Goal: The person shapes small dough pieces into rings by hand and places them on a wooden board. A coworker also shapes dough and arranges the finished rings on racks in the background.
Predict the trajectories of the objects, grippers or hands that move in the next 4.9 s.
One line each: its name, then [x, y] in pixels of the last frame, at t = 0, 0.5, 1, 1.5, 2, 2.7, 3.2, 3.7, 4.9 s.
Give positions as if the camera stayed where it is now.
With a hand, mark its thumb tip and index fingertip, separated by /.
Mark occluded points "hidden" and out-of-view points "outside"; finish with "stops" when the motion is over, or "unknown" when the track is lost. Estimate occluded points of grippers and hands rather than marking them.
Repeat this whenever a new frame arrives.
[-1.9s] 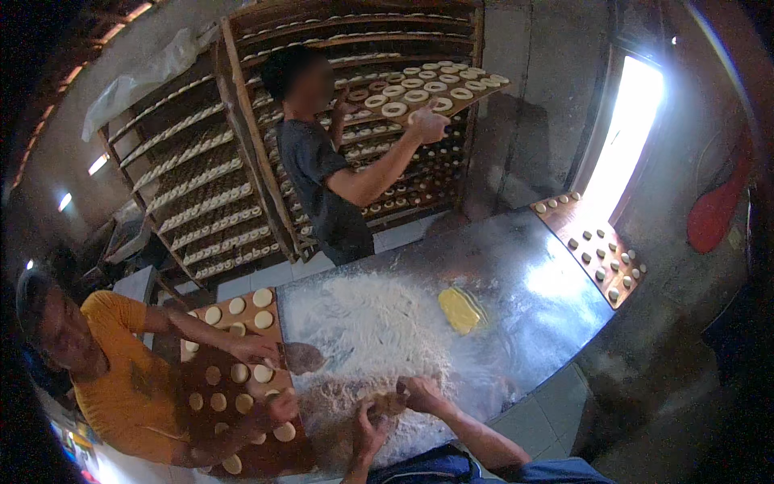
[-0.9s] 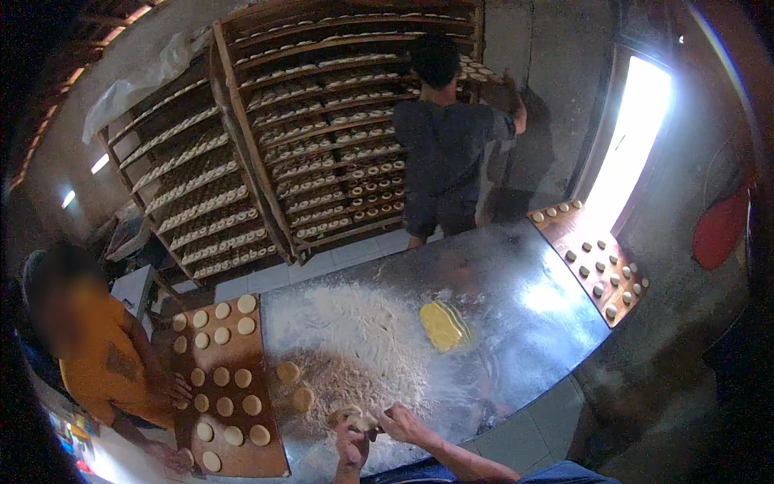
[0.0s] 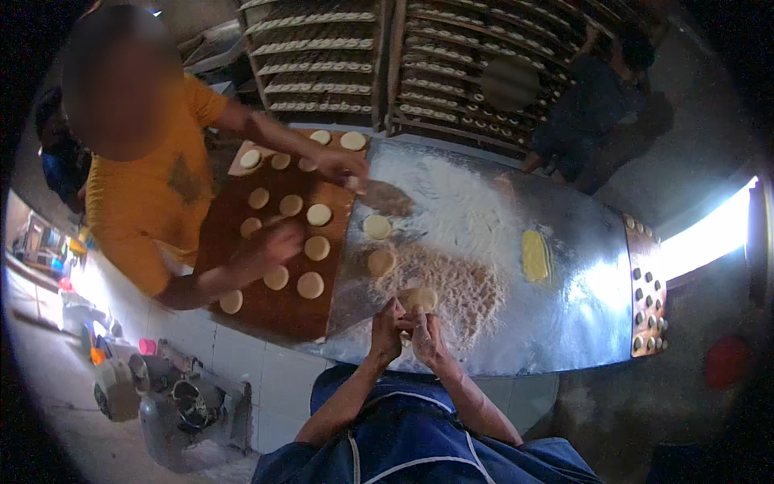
dough piece: [408, 322] [347, 346] [308, 319] stops
dough piece: [311, 284] [311, 284] [311, 284] [309, 289] [413, 335] [398, 328] stops
dough piece: [276, 277] [276, 277] [276, 277] [276, 277] [281, 285] [241, 300] [270, 290] hidden [489, 262]
dough piece: hidden hidden [379, 261] [379, 261] [375, 261] [367, 261] [394, 275] [400, 265] [400, 265]
dough piece: hidden hidden hidden hidden hidden [279, 240] [279, 240] [278, 242] [394, 281]
left hand: [395, 307]/[403, 308] [336, 329]/[345, 341] [297, 304]/[294, 304] [288, 296]/[279, 286] [289, 284]/[277, 274] [252, 297]/[235, 289] [280, 291]/[266, 281] [301, 250]/[289, 238] [388, 289]/[379, 275]
right hand: [414, 319]/[405, 320] [352, 354]/[350, 341] [323, 320]/[334, 299] [310, 299]/[310, 275] [410, 336]/[410, 327] [388, 283]/[391, 265] [397, 276]/[405, 262] [389, 275]/[391, 261] [443, 264]/[454, 247]

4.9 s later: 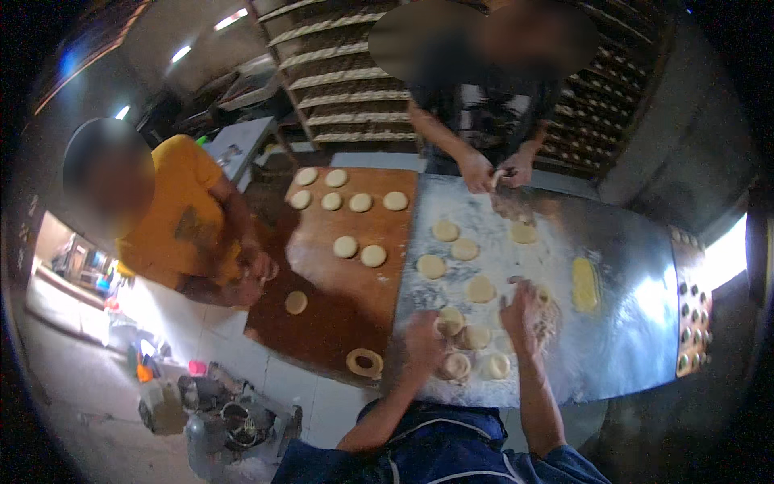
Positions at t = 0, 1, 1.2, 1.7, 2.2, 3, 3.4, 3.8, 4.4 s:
dough piece: [541, 294] [510, 277] [531, 301] [496, 341] [503, 357] [483, 361] [465, 360] [436, 364] [394, 363]
dough piece: [374, 255] [423, 283] [434, 292] stops
left hand: [442, 326]/[433, 312] [432, 287]/[421, 276] [440, 329]/[433, 317] [482, 347]/[481, 332] [493, 359]/[493, 353] [463, 343]/[468, 351] [451, 339]/[459, 343] [420, 345]/[433, 356] [391, 353]/[392, 348]
right hand: [496, 298]/[507, 280] [514, 273]/[520, 265] [522, 305]/[529, 293] [500, 356]/[506, 339] [503, 364]/[510, 338] [496, 341]/[483, 351] [474, 343]/[465, 355] [443, 351]/[444, 363] [415, 371]/[407, 352]

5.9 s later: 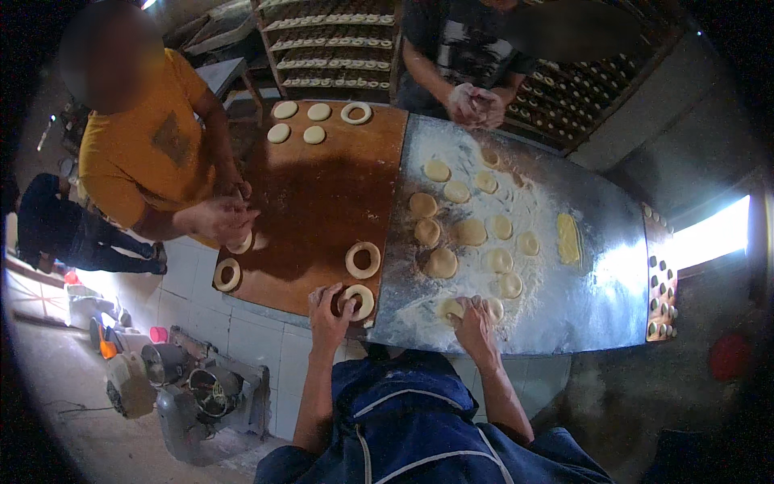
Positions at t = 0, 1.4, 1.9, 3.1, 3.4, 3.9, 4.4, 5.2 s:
dough piece: [452, 311] [488, 308] [471, 317] [361, 332] [312, 295] [307, 298] stops
left hand: [351, 300]/[339, 287] [473, 304]/[469, 302] [461, 294]/[464, 310] [328, 312]/[346, 319] [290, 279]/[290, 284] [310, 296]/[297, 289] [498, 320]/[492, 313] [500, 308]/[492, 306]
right hand: [453, 317]/[461, 300] [497, 302]/[480, 315] [482, 298]/[464, 315] [359, 325]/[359, 327] [333, 303]/[337, 265] [499, 316]/[511, 305] [503, 320]/[516, 305] [512, 304]/[498, 319]

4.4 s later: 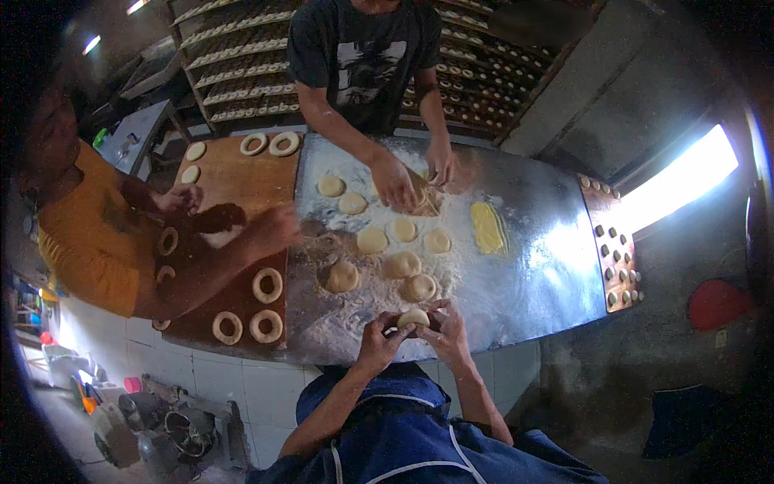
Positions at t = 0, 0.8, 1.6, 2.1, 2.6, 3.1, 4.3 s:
dough piece: [412, 319] [424, 317] [365, 329] [304, 333] [273, 334] [236, 298] [227, 283]
left hand: [411, 327]/[406, 319] [415, 313]/[406, 313] [366, 309]/[362, 325] [299, 315]/[311, 322] [288, 322]/[284, 315] [229, 303]/[233, 300] [237, 283]/[231, 279]
right hand: [418, 325]/[430, 308] [425, 308]/[417, 324] [371, 313]/[378, 335] [319, 320]/[332, 332] [281, 325]/[290, 339] [259, 306]/[259, 286] [364, 278]/[369, 265]

